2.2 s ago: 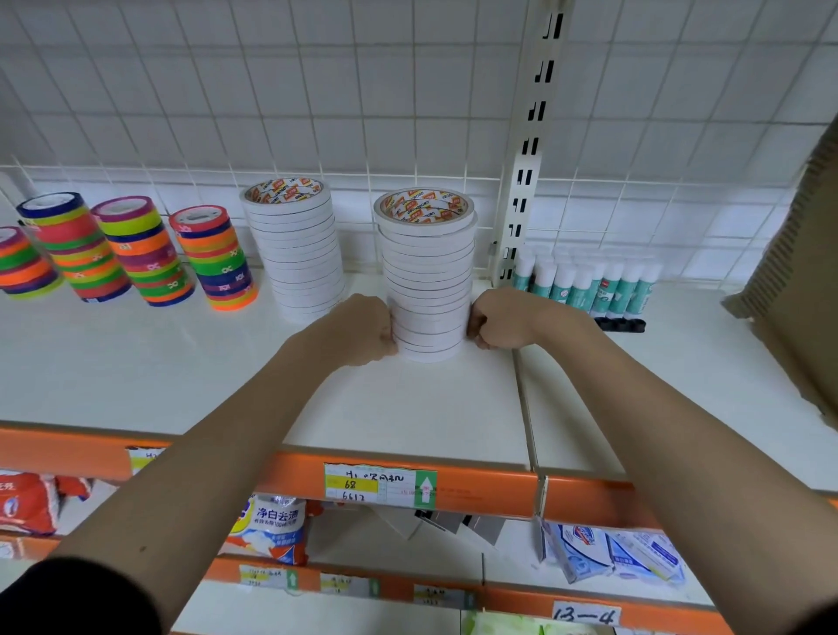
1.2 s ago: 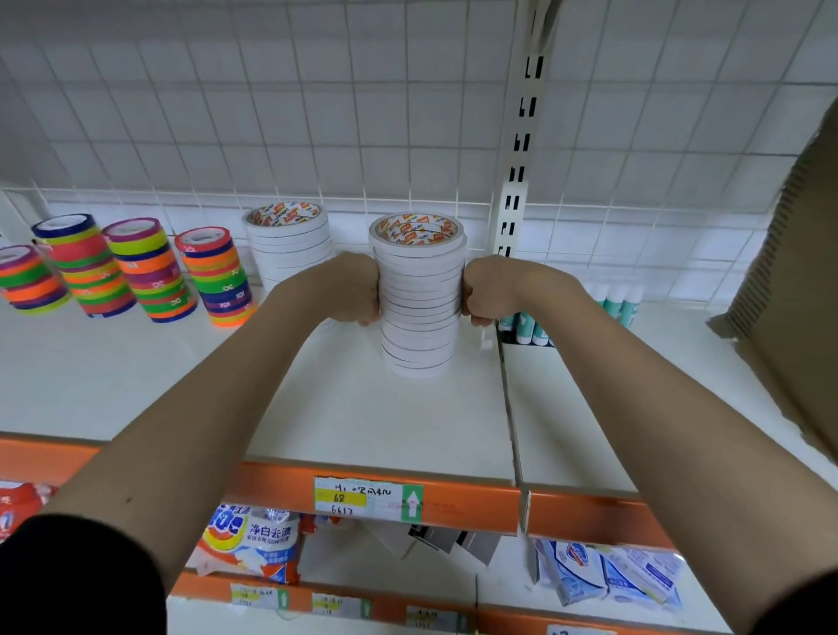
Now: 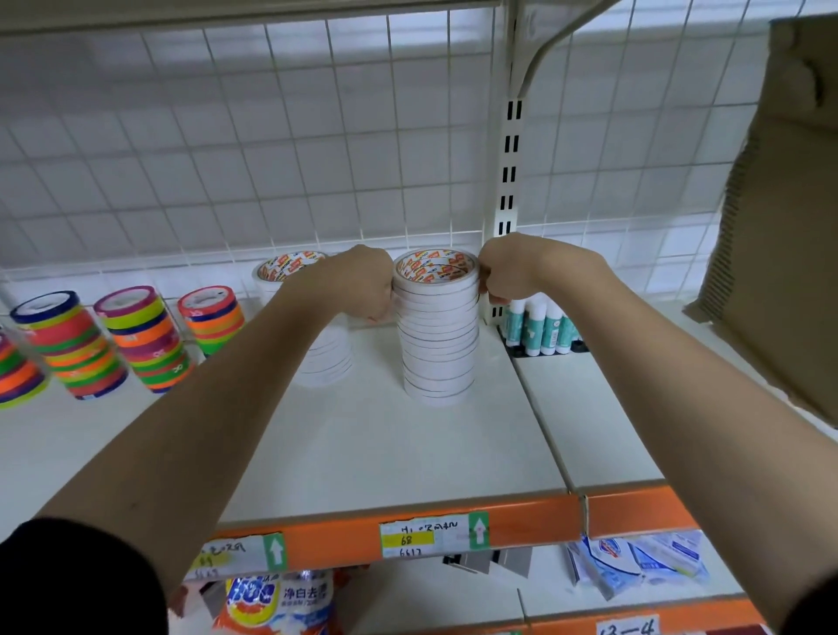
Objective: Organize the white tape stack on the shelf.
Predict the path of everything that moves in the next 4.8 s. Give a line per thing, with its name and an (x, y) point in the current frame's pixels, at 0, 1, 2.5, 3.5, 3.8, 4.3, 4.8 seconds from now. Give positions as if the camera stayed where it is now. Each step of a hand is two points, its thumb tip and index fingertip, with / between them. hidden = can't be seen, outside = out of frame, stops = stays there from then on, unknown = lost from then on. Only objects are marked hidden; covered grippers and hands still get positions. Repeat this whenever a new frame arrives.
left hand: (374, 315)/(373, 315) (387, 326)/(390, 333) (439, 402)/(414, 364) (443, 409)/(416, 383) (438, 407)/(419, 386) (427, 400)/(410, 376) (429, 396)/(405, 366)
right hand: (505, 290)/(498, 300) (504, 289)/(489, 308) (449, 396)/(450, 348) (448, 411)/(447, 369) (453, 404)/(450, 372) (450, 397)/(438, 362) (451, 396)/(437, 362)

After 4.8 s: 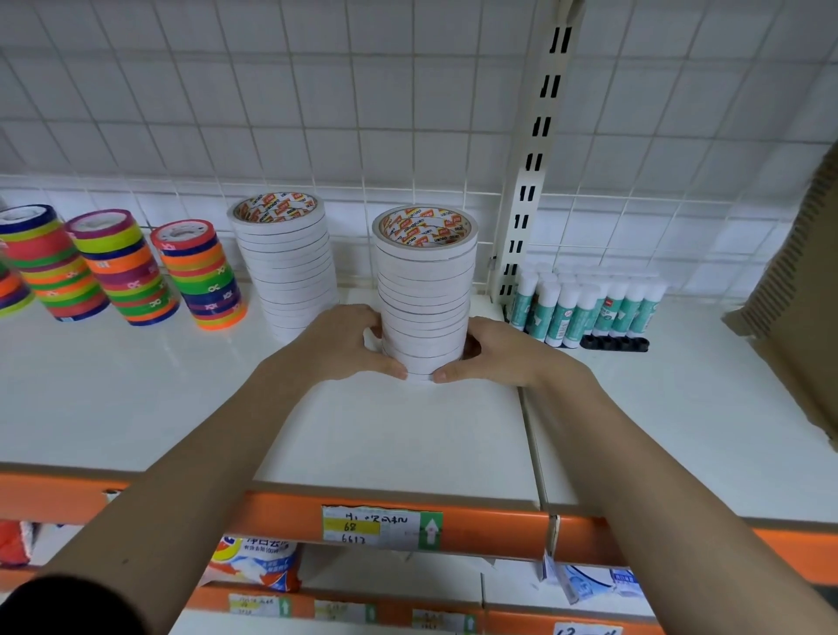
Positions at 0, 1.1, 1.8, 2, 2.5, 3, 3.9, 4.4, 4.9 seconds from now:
left hand: (409, 373)/(391, 335) (418, 371)/(395, 333) (406, 369)/(387, 328) (413, 379)/(390, 348) (411, 377)/(393, 355) (408, 376)/(388, 352) (414, 354)/(386, 315) (414, 348)/(374, 310) (412, 349)/(374, 312)
right hand: (432, 377)/(425, 337) (431, 368)/(431, 334) (434, 375)/(439, 333) (433, 380)/(445, 345) (435, 382)/(439, 350) (430, 383)/(425, 346) (431, 364)/(427, 320) (447, 363)/(436, 322) (434, 375)/(438, 330)

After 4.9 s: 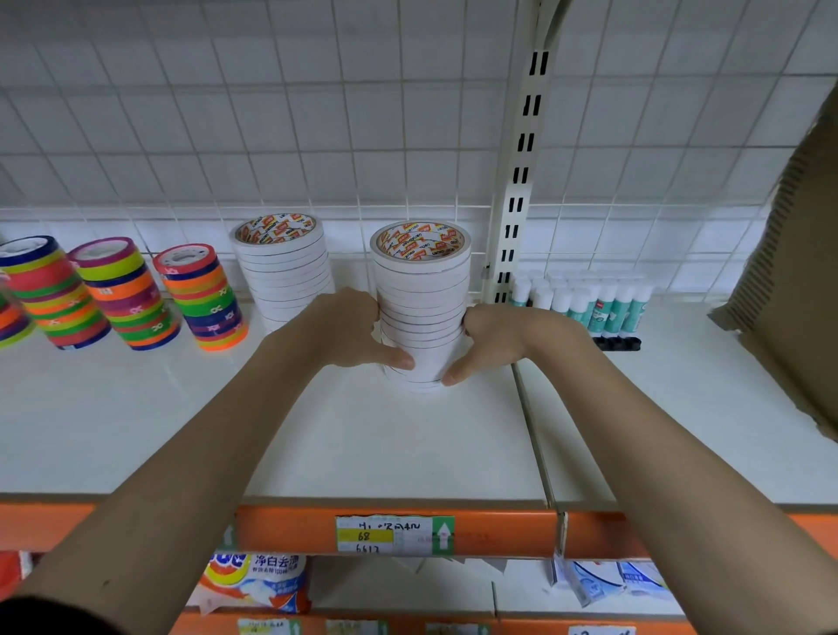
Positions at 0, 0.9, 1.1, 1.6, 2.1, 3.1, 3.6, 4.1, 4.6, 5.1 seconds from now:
left hand: (415, 359)/(375, 325) (404, 378)/(387, 321) (400, 383)/(405, 322) (390, 382)/(396, 357) (367, 328)/(366, 325) (368, 360)/(378, 355) (369, 366)/(377, 360) (367, 366)/(374, 364) (385, 368)/(371, 355) (417, 385)/(395, 354)
right hand: (437, 383)/(437, 339) (437, 360)/(463, 321) (409, 382)/(438, 334) (465, 341)/(481, 338) (480, 311)/(486, 326) (476, 351)/(481, 367) (476, 352)/(477, 363) (473, 351)/(475, 362) (469, 360)/(469, 350) (420, 384)/(418, 341)

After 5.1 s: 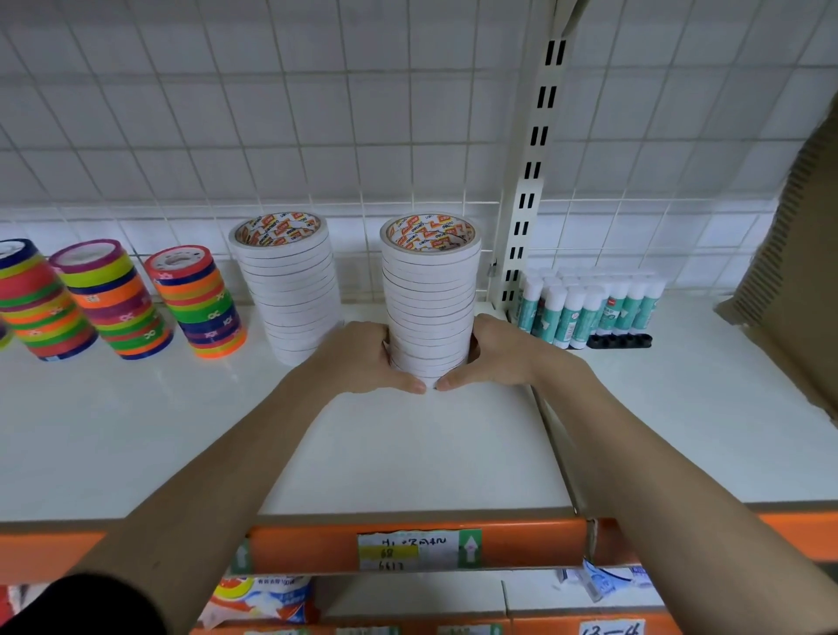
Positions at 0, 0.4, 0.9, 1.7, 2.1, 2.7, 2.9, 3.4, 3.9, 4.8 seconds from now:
left hand: (429, 389)/(404, 357) (424, 371)/(400, 317) (427, 364)/(401, 321) (426, 333)/(405, 300) (427, 332)/(409, 304) (435, 333)/(393, 310) (434, 331)/(391, 315) (421, 319)/(388, 303) (414, 336)/(400, 295) (413, 306)/(375, 277)
right hand: (434, 389)/(428, 344) (437, 363)/(434, 315) (439, 364)/(434, 325) (446, 328)/(441, 286) (446, 320)/(441, 290) (448, 342)/(444, 310) (443, 345)/(440, 310) (451, 324)/(443, 289) (448, 325)/(445, 290) (453, 306)/(464, 259)

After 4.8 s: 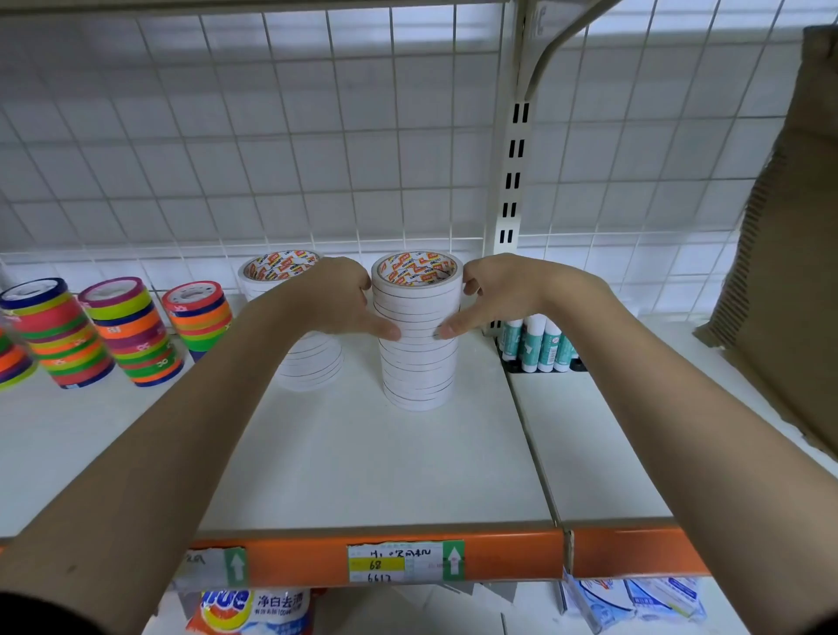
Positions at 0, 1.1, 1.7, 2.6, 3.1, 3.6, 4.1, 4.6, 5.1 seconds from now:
left hand: (401, 332)/(369, 307) (404, 347)/(370, 333) (418, 363)/(396, 338) (418, 377)/(390, 365) (415, 410)/(390, 385) (421, 407)/(390, 391) (417, 403)/(386, 396) (417, 406)/(386, 393) (405, 407)/(370, 400)
right hand: (437, 331)/(449, 289) (426, 342)/(436, 326) (427, 360)/(431, 328) (429, 375)/(430, 346) (421, 413)/(435, 369) (415, 402)/(432, 367) (428, 402)/(439, 368) (426, 406)/(438, 365) (442, 403)/(460, 396)

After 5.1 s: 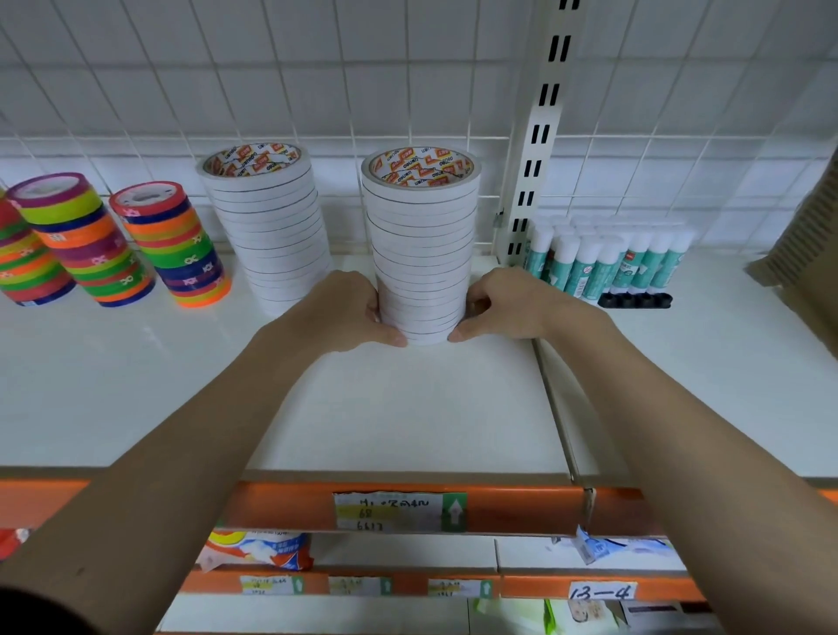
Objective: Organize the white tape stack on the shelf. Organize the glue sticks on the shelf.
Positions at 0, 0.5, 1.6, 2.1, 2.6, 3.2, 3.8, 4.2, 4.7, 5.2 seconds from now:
stack of white tape rolls: (422, 245) (422, 243) (405, 227) stops
left hand: (405, 340)/(365, 331) (406, 341)/(365, 334) (401, 317)/(353, 311) (397, 304)/(361, 299) (394, 304)/(363, 297) (554, 258)/(525, 236) (617, 275)/(598, 196) (608, 263)/(591, 201) (605, 266)/(592, 206) (601, 269)/(591, 205)
right hand: (448, 337)/(468, 331) (447, 335)/(462, 322) (421, 317)/(450, 306) (412, 311)/(448, 301) (430, 310)/(454, 318) (652, 223)/(630, 227) (607, 273)/(600, 202) (612, 274)/(601, 213) (612, 279)/(605, 215) (618, 281)/(607, 208)

